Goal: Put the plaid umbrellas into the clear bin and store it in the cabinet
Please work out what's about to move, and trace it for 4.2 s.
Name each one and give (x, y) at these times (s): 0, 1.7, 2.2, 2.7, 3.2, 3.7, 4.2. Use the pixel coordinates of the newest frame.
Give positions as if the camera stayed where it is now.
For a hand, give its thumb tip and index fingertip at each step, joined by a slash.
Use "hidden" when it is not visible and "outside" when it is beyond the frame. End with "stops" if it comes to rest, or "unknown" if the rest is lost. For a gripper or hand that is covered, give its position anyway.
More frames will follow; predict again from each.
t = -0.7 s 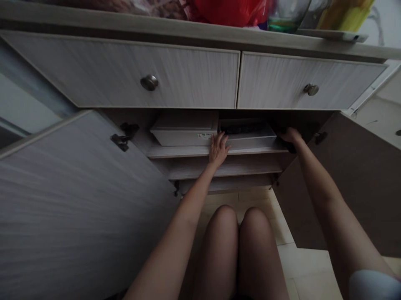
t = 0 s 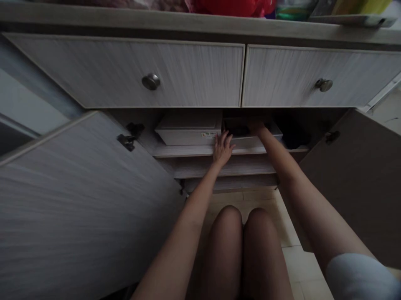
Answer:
left wood-grain cabinet door: (85, 217) (85, 217) (85, 217) (145, 199) (187, 160) (184, 158) (182, 162)
right wood-grain cabinet door: (354, 187) (354, 187) (354, 187) (311, 170) (281, 159) (283, 157) (284, 161)

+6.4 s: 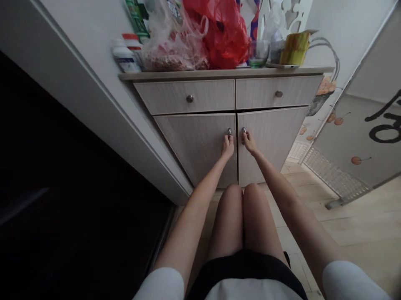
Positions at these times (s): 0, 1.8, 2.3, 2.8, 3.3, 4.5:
clear plastic bin: (242, 127) (242, 127) (242, 127) (242, 126) (244, 133) (239, 182)
left wood-grain cabinet door: (200, 148) (136, 177) stops
right wood-grain cabinet door: (268, 146) (325, 158) stops
right hand: (243, 130)/(239, 134) (345, 165)/(342, 159) (265, 122)/(264, 123) (262, 125)/(262, 126) (270, 133)/(269, 134) (270, 179)/(271, 179)

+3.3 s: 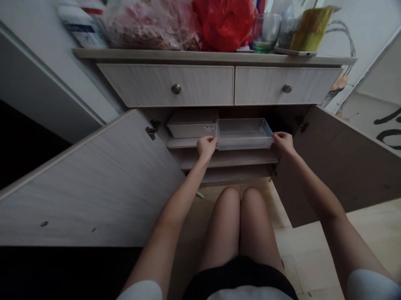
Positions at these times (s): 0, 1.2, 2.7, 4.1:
clear plastic bin: (244, 134) (236, 192) stops
dark blue plaid folded umbrella: (268, 128) (268, 128) (244, 166) (236, 181)
left hand: (215, 137)/(218, 140) (203, 200)/(206, 193) stops
right hand: (273, 135)/(271, 135) (271, 190)/(272, 188) (264, 169)/(258, 161) (254, 167)/(251, 160)

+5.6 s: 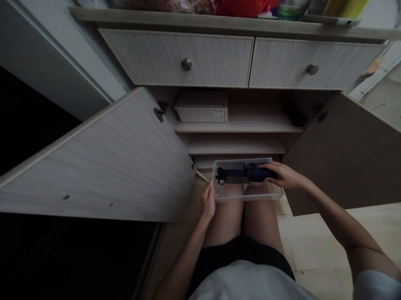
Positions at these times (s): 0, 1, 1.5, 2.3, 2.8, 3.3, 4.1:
black plaid folded umbrella: (294, 115) (294, 115) (294, 115) (288, 111) (261, 155) (247, 190) (247, 190)
right hand: (266, 180)/(257, 168) (253, 175)/(251, 168) (293, 122)/(297, 115) (286, 123)/(297, 118) (281, 157)/(278, 153) (267, 184)/(260, 178) (268, 190)/(257, 185)

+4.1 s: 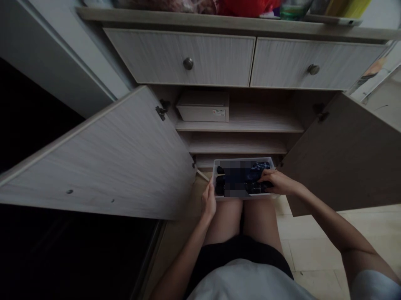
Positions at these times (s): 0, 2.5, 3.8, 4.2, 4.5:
white plastic drawer housing box: (203, 107) hidden (209, 143) (211, 152) (211, 156)
clear plastic bin: (245, 178) (248, 179) (288, 163) (282, 166) (281, 167)
dark blue plaid folded umbrella: (244, 167) (249, 167) (290, 149) (280, 154) (279, 155)
navy folded umbrella: (244, 177) (248, 177) (287, 159) (280, 164) (279, 165)
black plaid folded umbrella: (246, 188) (250, 186) (289, 171) (284, 177) (284, 179)
right hand: (267, 190)/(256, 184) (273, 173)/(269, 175) (318, 170)/(311, 168) (311, 167)/(305, 167) (309, 168)/(307, 170)

